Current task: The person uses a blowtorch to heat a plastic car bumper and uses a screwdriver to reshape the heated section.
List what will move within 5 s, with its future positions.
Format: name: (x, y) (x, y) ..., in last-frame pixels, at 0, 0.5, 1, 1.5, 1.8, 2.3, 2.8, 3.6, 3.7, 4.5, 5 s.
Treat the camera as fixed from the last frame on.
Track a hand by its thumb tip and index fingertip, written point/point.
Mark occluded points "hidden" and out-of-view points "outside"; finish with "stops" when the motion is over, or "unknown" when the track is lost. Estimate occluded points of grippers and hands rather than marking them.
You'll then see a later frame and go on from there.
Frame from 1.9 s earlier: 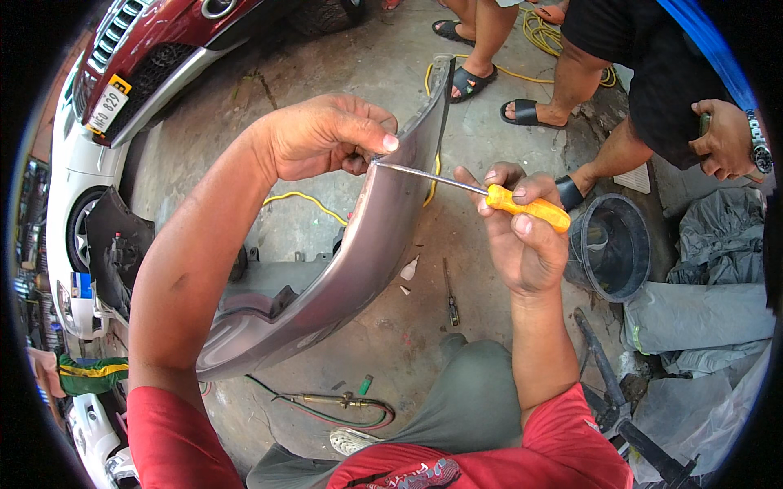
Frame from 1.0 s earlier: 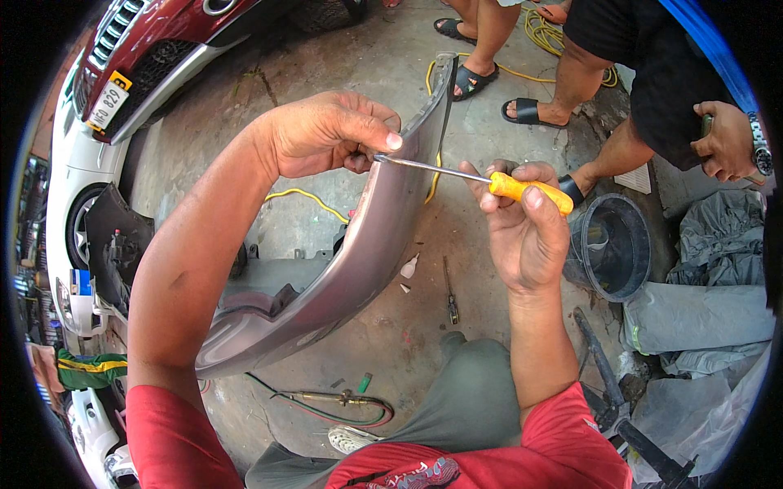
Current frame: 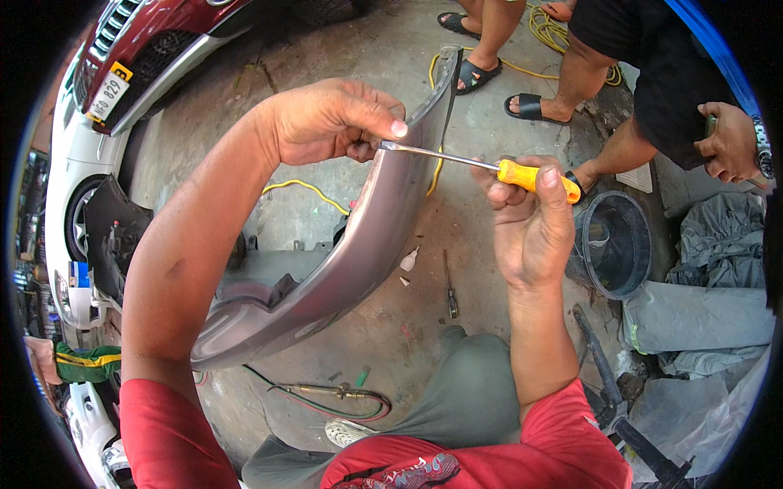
yellow-handled screwdriver: (508, 172) (513, 173) (509, 172) (477, 254) (423, 218) (410, 219) (414, 236) (422, 232) (426, 230) (452, 247) (459, 262)
mauve plastic car bumper: (360, 263) (362, 262) (362, 262) (355, 264) (355, 263) (342, 266) (337, 268) (324, 260) (324, 256) (333, 209) (327, 255)
left hand: (405, 129)/(387, 141) (407, 130)/(378, 136) (407, 130)/(379, 136) (409, 131)/(379, 135) (409, 129)/(385, 134) (398, 124)/(374, 127) (395, 124)/(371, 128) (383, 102)/(379, 117) (375, 92)/(379, 108) (325, 127)/(328, 90) (328, 157)/(327, 142)
right hand: (555, 174)/(530, 164) (562, 177)/(536, 166) (563, 176)/(533, 166) (467, 248)/(433, 173) (441, 212)/(382, 146) (427, 213)/(381, 151) (420, 234)/(391, 159) (423, 236)/(409, 157) (426, 233)/(415, 154) (450, 263)/(455, 218) (451, 275)/(444, 256)

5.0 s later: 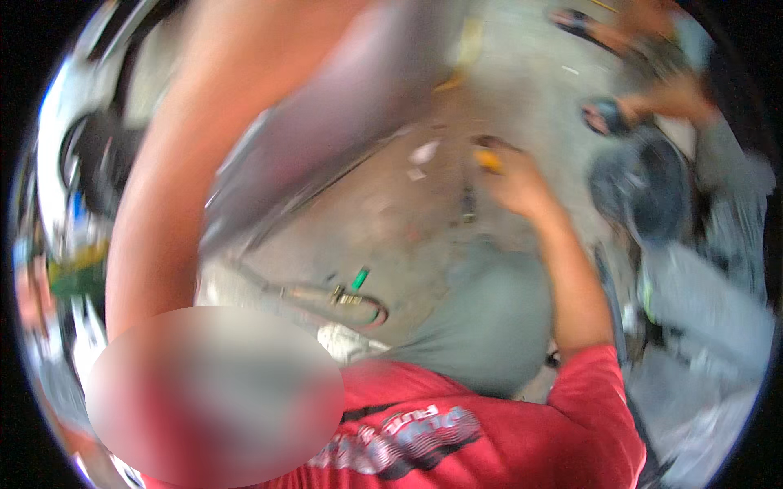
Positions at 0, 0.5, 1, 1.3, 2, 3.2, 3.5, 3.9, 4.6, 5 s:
yellow-handled screwdriver: (488, 160) (400, 237) (337, 255) (259, 327) outside outside outside outside outside outside
mauve plastic car bumper: (330, 128) (230, 180) (230, 180) (230, 180) (247, 178) (247, 189) (251, 180) (251, 180) (249, 182) (241, 183)
left hand: outside (251, 281)/(245, 277) (339, 273)/(340, 284) (309, 300)/(307, 294) (390, 58)/outside (390, 69)/outside (395, 53)/outside (394, 52)/outside (393, 50)/outside (391, 50)/outside
right hand: (476, 173)/(470, 151) (417, 246)/(406, 234) (361, 272)/(353, 265) (313, 343)/(284, 320) (628, 43)/(628, 11) (638, 24)/(616, 7) (636, 6)/outside (665, 37)/(650, 8) (615, 38)/(609, 6) (592, 36)/(588, 7)

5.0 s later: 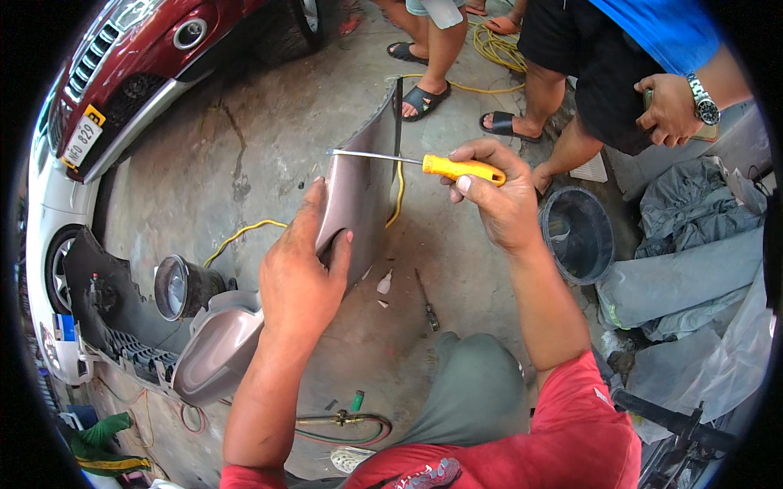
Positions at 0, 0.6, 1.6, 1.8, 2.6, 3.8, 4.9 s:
yellow-handled screwdriver: (434, 165) (433, 171) (472, 166) (481, 166) (399, 345) (352, 364) (352, 364)
mauve plastic car bumper: (248, 333) (327, 275) (318, 302) (280, 307) stops
brass blowtorch: (324, 419) (324, 419) (324, 419) (324, 419) (320, 419) (283, 443) (230, 446)
green lighter: (357, 400) (357, 400) (357, 400) (357, 400) (357, 400) (336, 417) (165, 446)
left hand: (344, 236)/(317, 180) (341, 233)/(314, 187) (368, 225)/(377, 164) (362, 307)/(364, 282) (333, 412)/(340, 420) (301, 435)/(307, 435) (158, 448)/(167, 428)
right hand: (458, 181)/(453, 158) (453, 188)/(449, 165) (489, 188)/(481, 168) (500, 186)/(491, 165) (420, 341)/(411, 334) (339, 425)/(337, 412) (305, 476)/(287, 456)

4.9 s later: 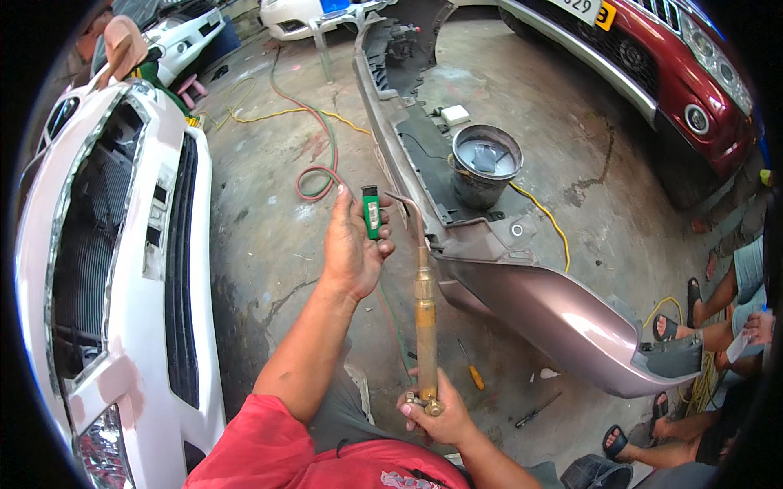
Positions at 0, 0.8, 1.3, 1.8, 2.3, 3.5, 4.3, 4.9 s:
yellow-handled screwdriver: (473, 370) (473, 370) (473, 370) (470, 364) hidden (367, 254) stops
brass blowtorch: (426, 324) (424, 327) (377, 333) (421, 321) (409, 311) (404, 306) (407, 313) (403, 312)
green lighter: (371, 213) (373, 219) (435, 335) (404, 322) (360, 301) (368, 300) stops
left hand: (340, 187)/(382, 202) (355, 192)/(374, 206) (436, 348)/(431, 341) (462, 391)/(465, 379) (370, 315)/(374, 312) (385, 289)/(378, 284) stops
right hand: (404, 408)/(412, 375) (406, 410)/(411, 378) (381, 423)/(387, 360) (412, 424)/(405, 395) (404, 404)/(400, 391) (397, 394)/(409, 398) (395, 403)/(415, 403) (395, 404)/(413, 403)

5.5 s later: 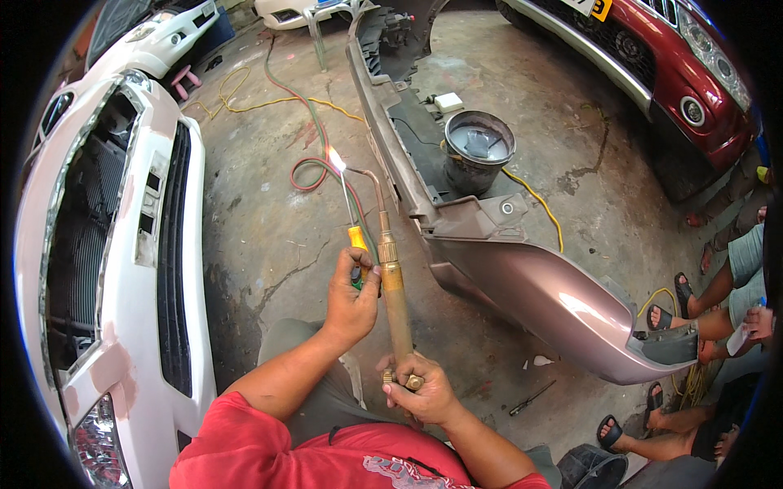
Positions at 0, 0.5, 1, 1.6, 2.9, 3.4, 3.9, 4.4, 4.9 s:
yellow-handled screwdriver: (355, 233) (355, 233) (354, 233) (353, 232) (353, 232) (354, 232) (353, 232) (310, 224) (352, 226)
brass blowtorch: (393, 290) (392, 290) (390, 290) (390, 290) (390, 289) (390, 289) (389, 289) (369, 321) hidden
green lighter: (356, 278) (355, 278) (354, 277) (354, 277) (353, 276) (355, 276) (354, 276) (315, 270) hidden
left hand: (376, 271)/(368, 265) (375, 270)/(367, 265) (374, 268)/(367, 265) (374, 269)/(366, 265) (374, 269)/(366, 265) (374, 269)/(367, 265) (370, 270)/(363, 262) (335, 256)/(327, 247) (383, 292)/(370, 268)
right hand: (386, 387)/(404, 386) (386, 387)/(403, 386) (385, 387)/(402, 386) (385, 387)/(401, 387) (385, 383)/(401, 386) (385, 384)/(400, 387) (384, 386)/(400, 388) (374, 368)/(369, 352) (403, 374)/(405, 366)

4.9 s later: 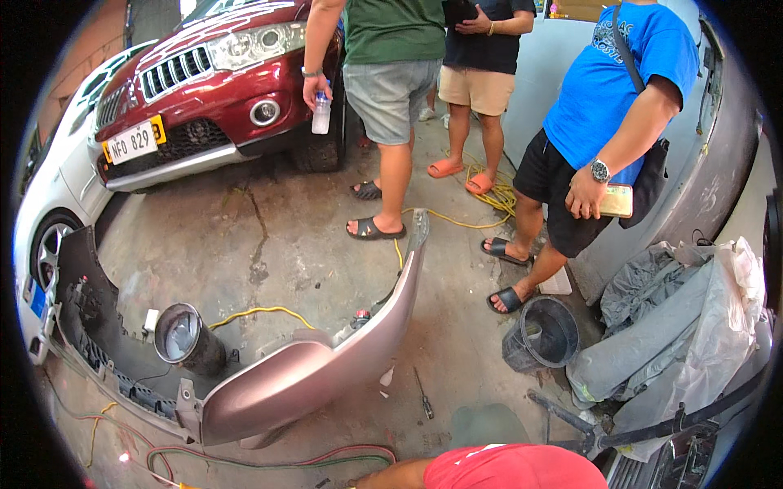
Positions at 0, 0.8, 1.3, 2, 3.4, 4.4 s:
yellow-handled screwdriver: (175, 483) (450, 335) (496, 257) (468, 261) stops
mauve plastic car bumper: (312, 385) (312, 385) (320, 355) (311, 362) (317, 365) (317, 366)
left hand: outside (456, 404)/(482, 366) (407, 283)/(386, 255) (417, 275)/(399, 244) stops
right hand: outside (444, 364)/(452, 330) (509, 260)/(494, 248) (472, 264)/(468, 253) stops

